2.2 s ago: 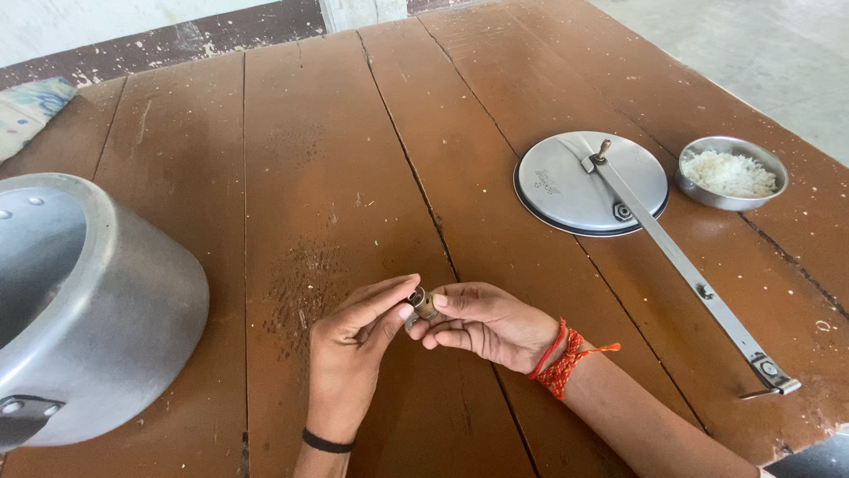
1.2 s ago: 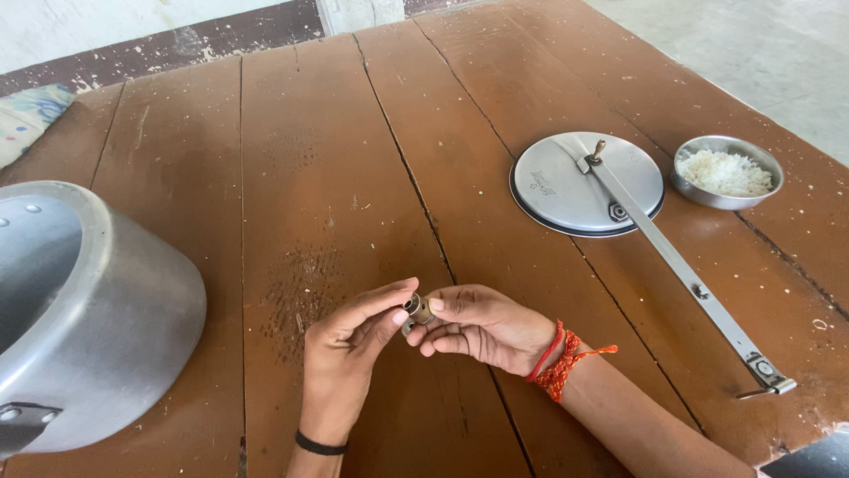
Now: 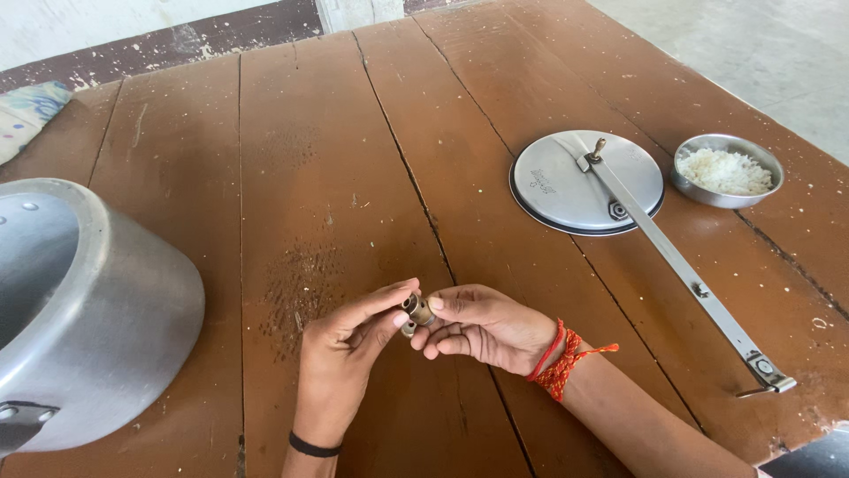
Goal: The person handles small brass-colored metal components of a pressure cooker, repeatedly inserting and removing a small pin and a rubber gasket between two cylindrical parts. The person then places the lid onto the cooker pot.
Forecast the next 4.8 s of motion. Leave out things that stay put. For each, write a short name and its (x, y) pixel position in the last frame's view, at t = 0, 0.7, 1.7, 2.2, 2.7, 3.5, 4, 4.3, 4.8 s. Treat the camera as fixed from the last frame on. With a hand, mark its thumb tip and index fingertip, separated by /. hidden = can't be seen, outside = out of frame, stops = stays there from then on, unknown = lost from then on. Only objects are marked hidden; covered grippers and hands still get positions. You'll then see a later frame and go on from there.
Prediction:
brass cylindrical whistle body: (417, 309) (402, 292) (391, 295) (373, 296) (384, 316) (428, 285) (429, 247) (414, 271) (431, 264)
small metal pin with ring: hidden (382, 281) hidden hidden hidden (379, 318) (384, 280) (392, 262) (387, 262)
left hand: (401, 317)/(406, 286) (381, 294)/(382, 271) (371, 310)/(380, 293) (366, 311)/(375, 298) (370, 324)/(380, 300) (368, 327)/(378, 311) (373, 284)/(383, 274) (383, 263)/(393, 256) (378, 264)/(390, 258)
right hand: (438, 298)/(423, 318) (478, 309)/(471, 303) (386, 293)/(382, 284) (375, 299)/(359, 287) (386, 336)/(360, 295) (427, 302)/(427, 281) (430, 266)/(422, 236) (416, 284)/(403, 256) (432, 263)/(428, 245)

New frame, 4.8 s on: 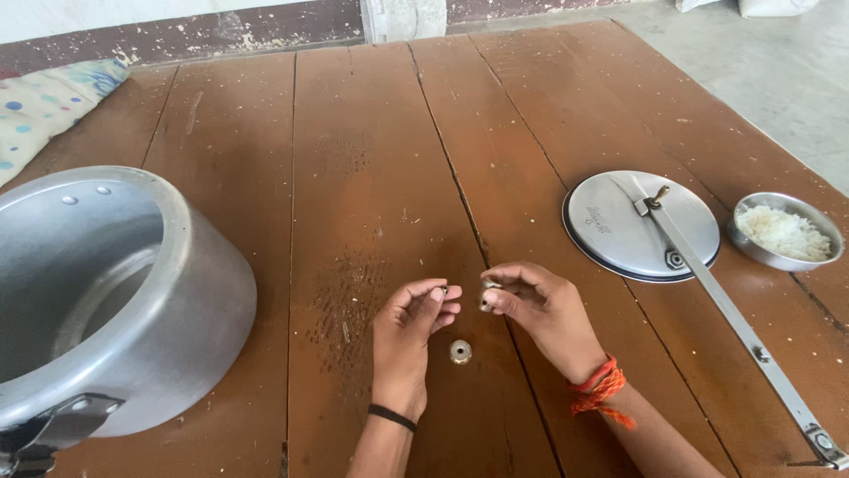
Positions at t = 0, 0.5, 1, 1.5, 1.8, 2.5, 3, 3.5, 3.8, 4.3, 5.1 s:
brass cylindrical whistle body: (490, 296) (500, 283) (496, 284) (476, 304) (477, 299) (493, 290) (494, 289) (502, 287) (503, 286) (506, 282) (504, 289)
small metal pin with ring: (444, 289) (444, 294) (459, 301) (453, 302) (449, 304) hidden hidden hidden hidden hidden hidden
left hand: (436, 291)/(446, 285) (438, 293)/(446, 288) (451, 300)/(459, 296) (444, 299)/(454, 294) (444, 302)/(450, 298) (473, 317)/(476, 275) (431, 293)/(431, 281) (431, 290)/(432, 282) (432, 291)/(434, 282) (433, 292)/(432, 283) (439, 294)/(435, 282)
right hand: (491, 296)/(487, 277) (512, 270)/(494, 275) (508, 270)/(486, 277) (474, 317)/(471, 286) (479, 312)/(476, 282) (496, 292)/(491, 276) (488, 303)/(496, 279) (494, 298)/(504, 276) (495, 299)/(507, 275) (498, 294)/(510, 273) (513, 275)/(511, 280)

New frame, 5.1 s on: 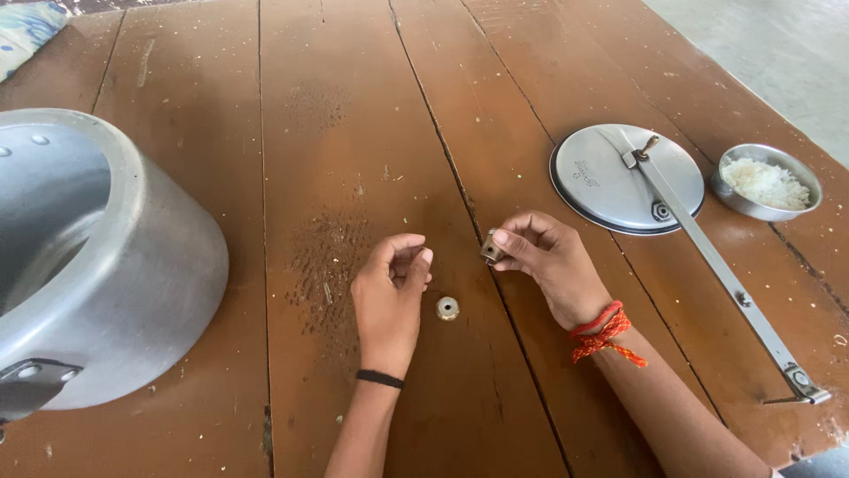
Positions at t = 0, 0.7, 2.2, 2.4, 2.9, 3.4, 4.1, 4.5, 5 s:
left hand: (425, 254)/(421, 242) (466, 268)/(468, 260) (457, 259)/(463, 261) (454, 261)/(462, 258) (457, 259)/(466, 252) (468, 263)/(470, 254) (466, 268)/(463, 255) stops
right hand: (502, 233)/(500, 239) (499, 241)/(500, 240) (493, 246)/(497, 234) (494, 253)/(500, 235) (503, 239)/(506, 225) (498, 241)/(501, 227) stops

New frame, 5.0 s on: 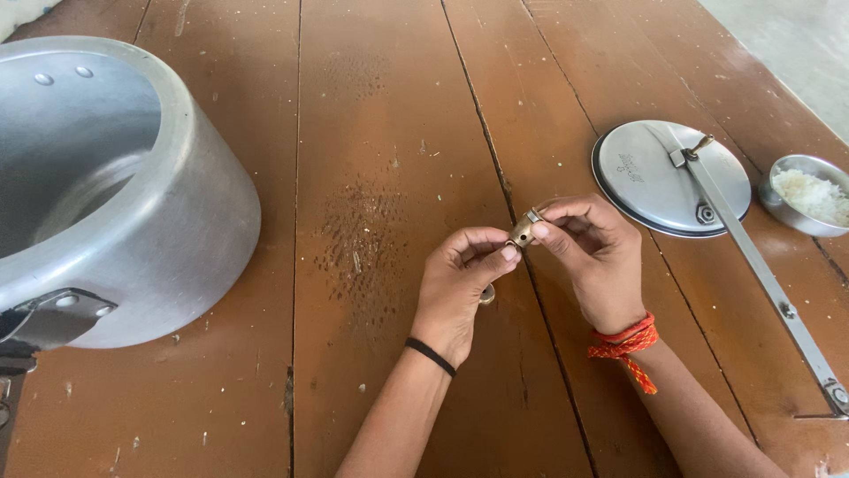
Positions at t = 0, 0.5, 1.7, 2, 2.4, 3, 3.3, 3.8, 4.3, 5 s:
brass cylindrical whistle body: (525, 230) (526, 228) (526, 228) (524, 228) (523, 230) (523, 230) (524, 228) (536, 219) (545, 210) (547, 143)
small metal pin with ring: (512, 244) (513, 244) (512, 245) (511, 245) (510, 247) (509, 247) hidden hidden hidden (525, 159)
left hand: (512, 252)/(503, 240) (503, 244)/(503, 241) (510, 251)/(502, 241) (514, 253)/(502, 237) (514, 256)/(503, 234) (513, 257)/(505, 233) (511, 257)/(506, 231) (494, 273)/(503, 270) (481, 234)/(481, 231) (520, 161)/(521, 153)
right hand: (540, 231)/(544, 217) (540, 230)/(546, 216) (541, 230)/(545, 216) (540, 230)/(544, 217) (540, 231)/(544, 216) (538, 230)/(541, 216) (539, 229)/(544, 215) (550, 222)/(558, 210) (543, 223)/(563, 207) (563, 132)/(546, 117)

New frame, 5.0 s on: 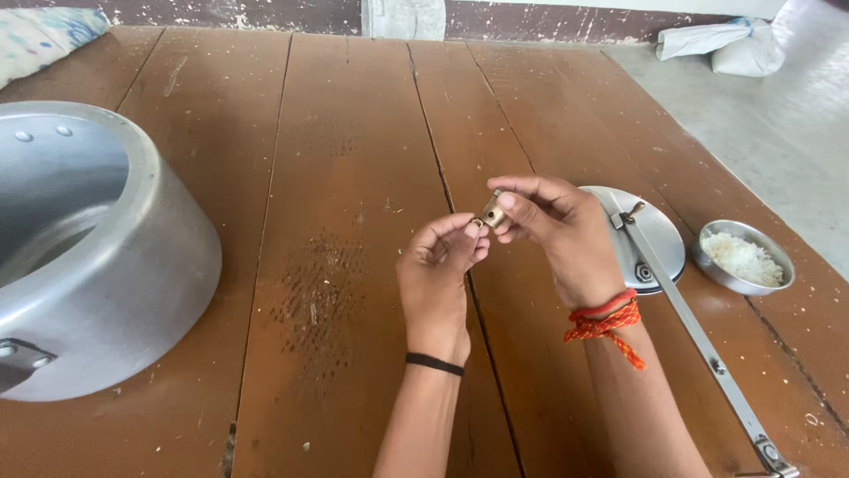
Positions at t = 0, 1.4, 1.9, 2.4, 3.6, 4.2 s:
brass cylindrical whistle body: (495, 210) (494, 217) (495, 219) (495, 217) (509, 403) outside
left hand: (472, 224)/(474, 217) (485, 239)/(482, 229) (486, 240)/(486, 232) (481, 240)/(481, 230) (484, 421)/(486, 400) outside
right hand: (508, 201)/(494, 187) (503, 211)/(494, 184) (502, 213)/(493, 186) (502, 211)/(494, 186) (510, 404)/(507, 365) outside

